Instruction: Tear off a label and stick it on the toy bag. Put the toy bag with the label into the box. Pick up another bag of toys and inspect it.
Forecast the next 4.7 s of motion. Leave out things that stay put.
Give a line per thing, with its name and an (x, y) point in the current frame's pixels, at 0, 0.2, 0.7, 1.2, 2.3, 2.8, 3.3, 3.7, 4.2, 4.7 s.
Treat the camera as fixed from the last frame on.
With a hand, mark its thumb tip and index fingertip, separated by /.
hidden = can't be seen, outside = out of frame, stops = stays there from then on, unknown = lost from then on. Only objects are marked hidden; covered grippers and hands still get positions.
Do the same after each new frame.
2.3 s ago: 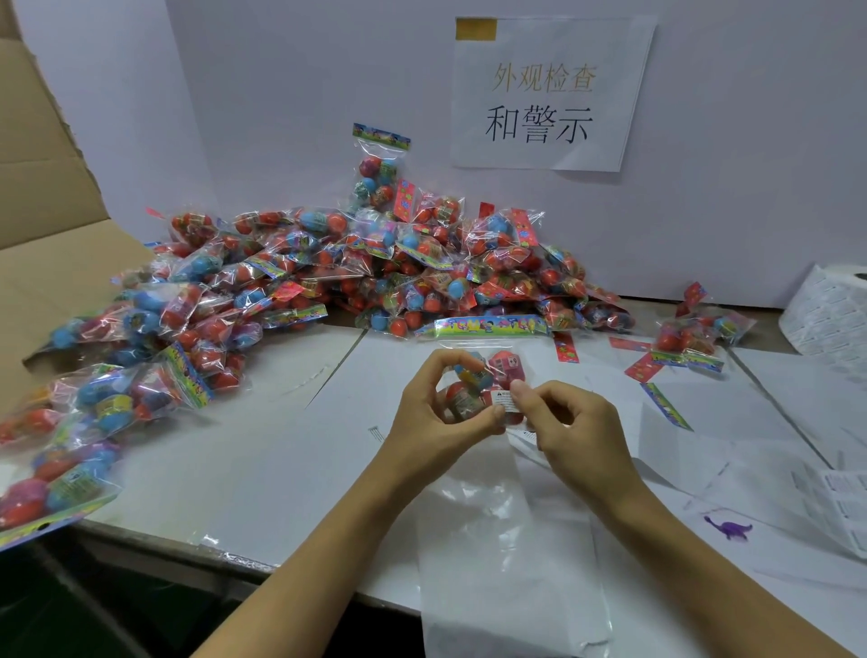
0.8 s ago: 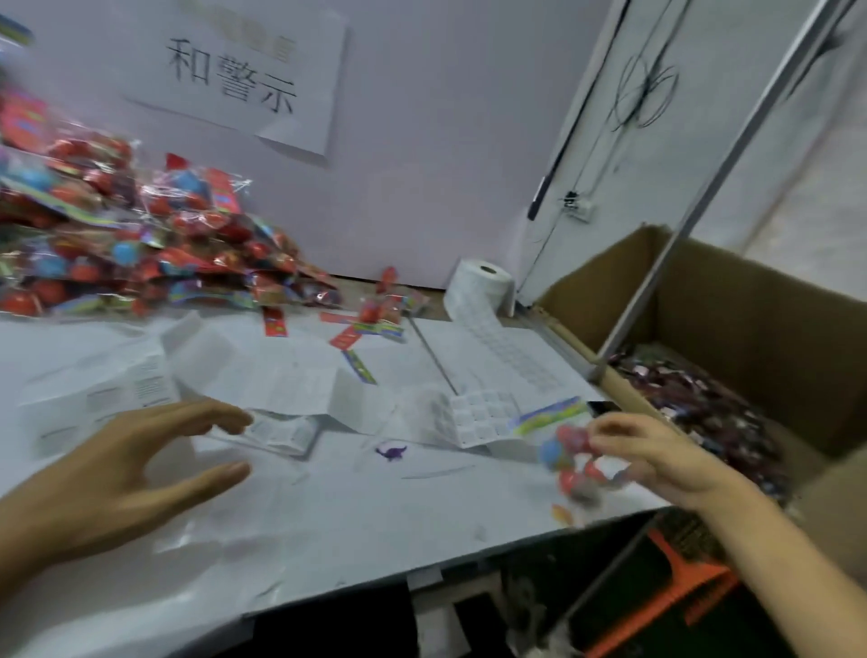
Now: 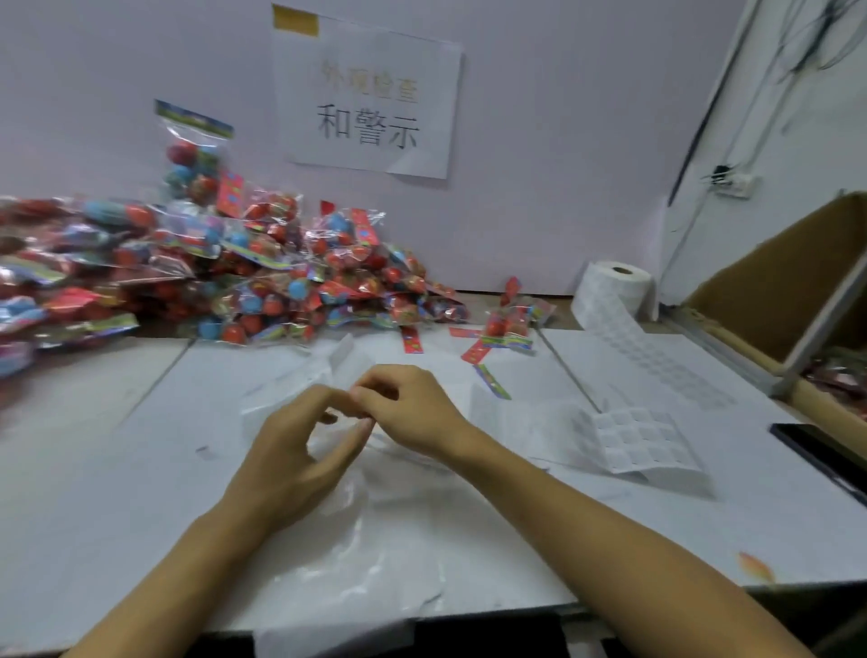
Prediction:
clear bag of toy eggs: outside outside outside outside (203, 374) (171, 257) (323, 369) (313, 340) (324, 403) (335, 412)
white strip of warning labels: (318, 475) (318, 496) (290, 455) (285, 452) (278, 449) (282, 440) (269, 496) stops
clear bag of red and blue toy eggs: outside outside outside outside (141, 346) (114, 351) stops
left hand: (368, 422)/(366, 413) (325, 406)/(317, 398) (165, 362)/(146, 325) outside (238, 412)/(225, 353) (262, 296)/(195, 235) (334, 390)/(355, 290) (320, 339)/(322, 343) (337, 371)/(345, 372) (342, 384)/(352, 385)
right hand: (353, 389)/(350, 405) (318, 412)/(319, 427) (324, 425)/(320, 427) (323, 423)/(319, 427) (326, 421)/(321, 423) (326, 441)/(322, 440) (358, 362)/(360, 357) (364, 385)/(364, 373) (349, 368)/(340, 383) (350, 377)/(354, 402)

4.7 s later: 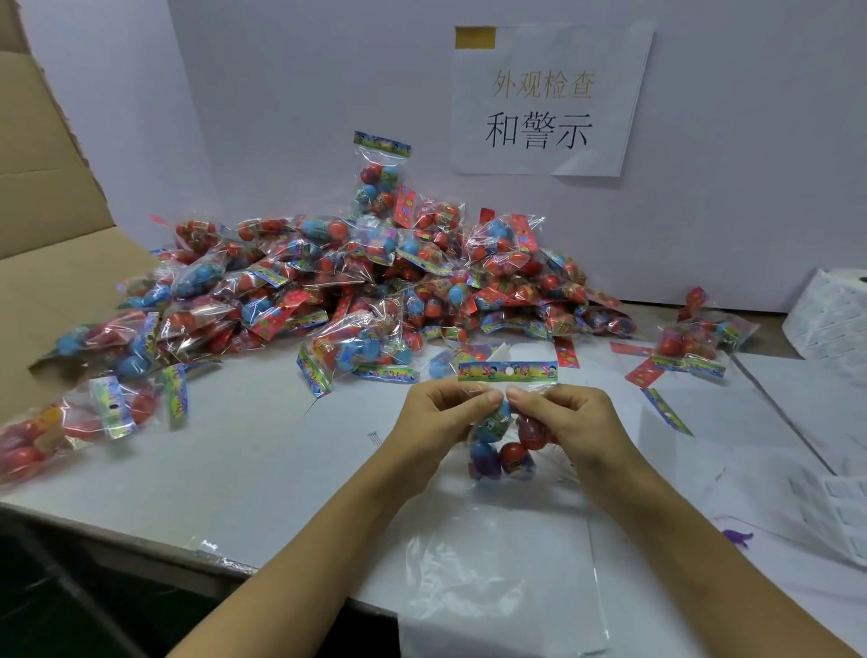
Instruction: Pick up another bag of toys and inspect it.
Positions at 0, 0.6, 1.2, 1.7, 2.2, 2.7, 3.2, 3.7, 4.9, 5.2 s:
clear bag of toy eggs: (505, 426) (504, 422) (499, 405) (492, 419) (504, 407) (495, 385) (521, 367) (504, 373) (496, 357) (499, 360)
left hand: (499, 394)/(507, 395) (514, 396)/(513, 404) (508, 388)/(506, 388) (493, 406)/(503, 402) (491, 378)/(502, 385) (493, 377)/(490, 385) (485, 379)/(491, 378) (499, 386)/(496, 372) (514, 408)/(510, 360) (507, 413)/(505, 365)
right hand: (507, 387)/(509, 413) (515, 382)/(505, 400) (495, 433)/(499, 399) (500, 390)/(495, 405) (516, 379)/(513, 392) (526, 369)/(545, 371) (526, 379)/(518, 370) (525, 374)/(512, 362) (511, 394)/(519, 422) (510, 402)/(511, 428)

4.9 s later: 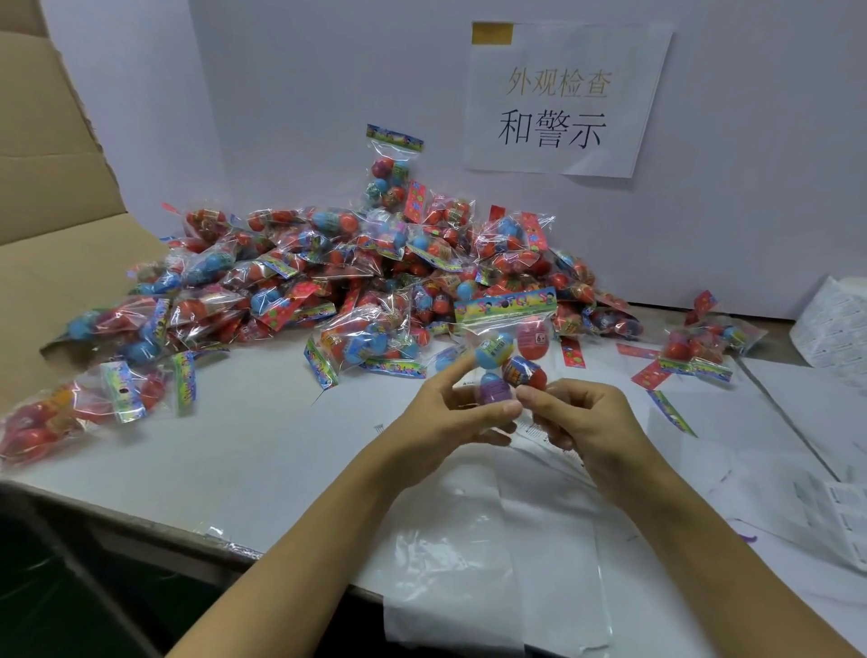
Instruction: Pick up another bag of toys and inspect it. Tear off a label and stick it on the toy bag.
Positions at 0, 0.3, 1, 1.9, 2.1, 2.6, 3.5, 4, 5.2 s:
clear bag of toy eggs: (509, 353) (512, 356) (529, 348) (527, 347) (526, 338) (518, 351) (501, 404) (363, 350) (371, 373)
white strip of warning labels: (458, 488) (458, 488) (458, 488) (458, 488) (458, 488) (458, 488) (458, 488) (452, 459) (513, 451)
left hand: (523, 405)/(520, 357) (516, 409)/(514, 362) (494, 387)/(494, 353) (496, 385)/(485, 354) (489, 379)/(486, 346) (479, 373)/(482, 361) (499, 381)/(481, 353) (364, 348)/(330, 335) (476, 370)/(487, 361)
right hand: (520, 391)/(527, 419) (520, 398)/(518, 424) (550, 378)/(527, 406) (543, 377)/(519, 407) (557, 364)/(519, 393) (538, 382)/(509, 410) (535, 380)/(519, 390) (517, 393)/(509, 402) (517, 403)/(502, 377)

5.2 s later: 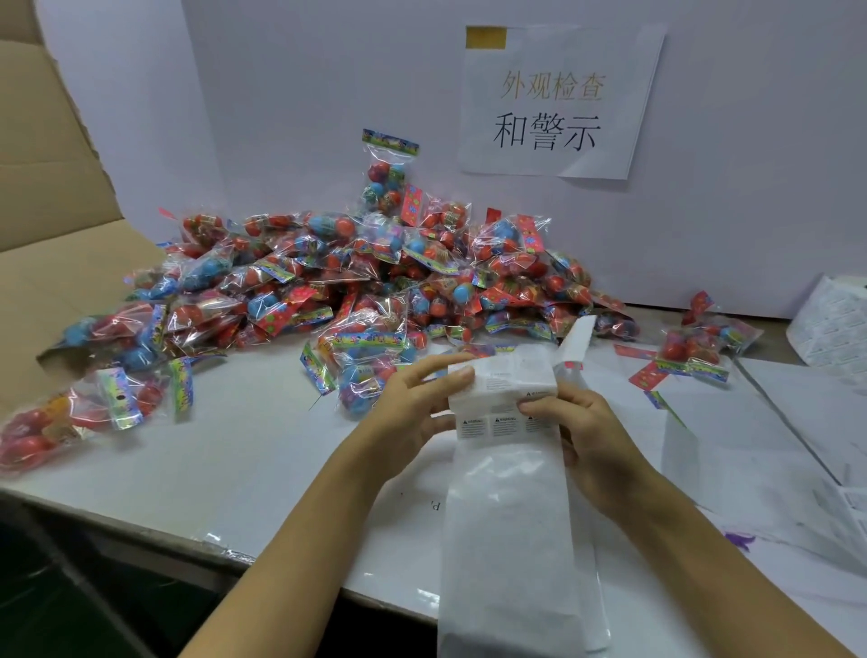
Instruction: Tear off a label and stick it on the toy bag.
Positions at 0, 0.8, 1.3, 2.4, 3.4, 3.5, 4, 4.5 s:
clear bag of toy eggs: (368, 376) (368, 376) (368, 376) (368, 376) (368, 376) (368, 376) (376, 362) (384, 334)
white strip of warning labels: (508, 454) (510, 459) (507, 466) (477, 463) (466, 464) stops
small white warning label: hidden hidden (537, 394) (552, 358) (506, 392) (507, 392) (527, 384) (552, 333)
left hand: (473, 373)/(483, 364) (487, 386)/(498, 371) (491, 405)/(504, 385) (467, 403)/(433, 382) (498, 393)/(507, 395) (491, 391)/(500, 394) (395, 371)/(356, 340) (405, 360)/(402, 340)
right hand: (514, 406)/(499, 380) (516, 389)/(499, 384) (520, 401)/(530, 377) (554, 373)/(555, 378) (501, 400)/(500, 404) (499, 395)/(510, 382) (517, 391)/(525, 395) (517, 385)/(549, 346)

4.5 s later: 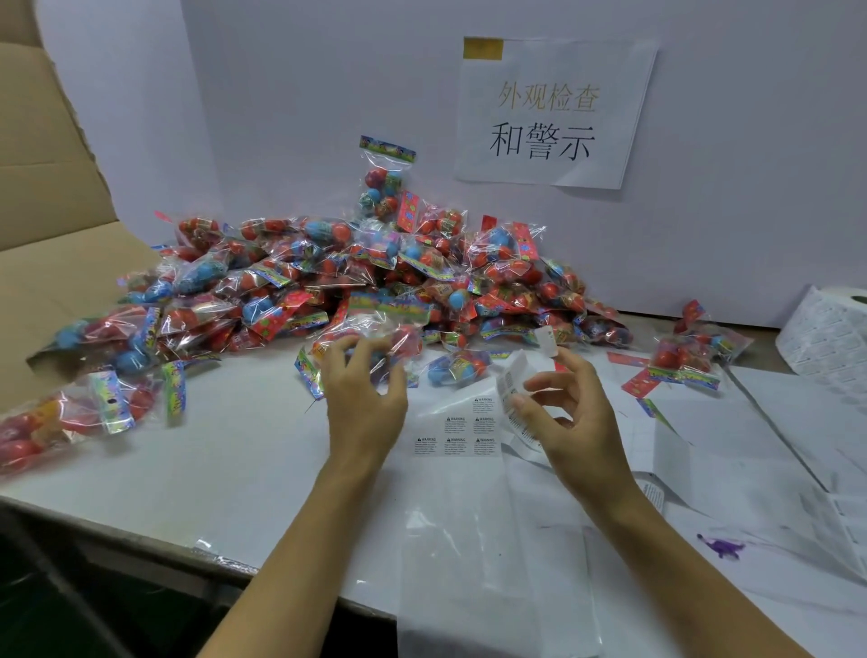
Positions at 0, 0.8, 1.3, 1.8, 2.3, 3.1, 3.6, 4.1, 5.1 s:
clear bag of toy eggs: (379, 339) (522, 443) (500, 421) (514, 404) (482, 375) (484, 373) (482, 372) stops
small white warning label: (546, 341) (600, 330) (588, 338) (606, 338) (557, 355) (504, 410) (499, 408) stops
left hand: (400, 366)/(397, 346) (527, 445)/(518, 429) (505, 405)/(500, 408) (524, 449)/(528, 422) (489, 401)/(499, 387) (501, 407)/(507, 387) (503, 407)/(506, 382) (497, 392)/(502, 377) (500, 409)/(503, 384)
right hand: (511, 392)/(543, 353) (525, 385)/(591, 333) (519, 391)/(583, 341) (541, 377)/(606, 344) (560, 364)/(551, 366) (508, 405)/(515, 416) (505, 404)/(527, 425) (505, 397)/(517, 405) (511, 392)/(508, 397)

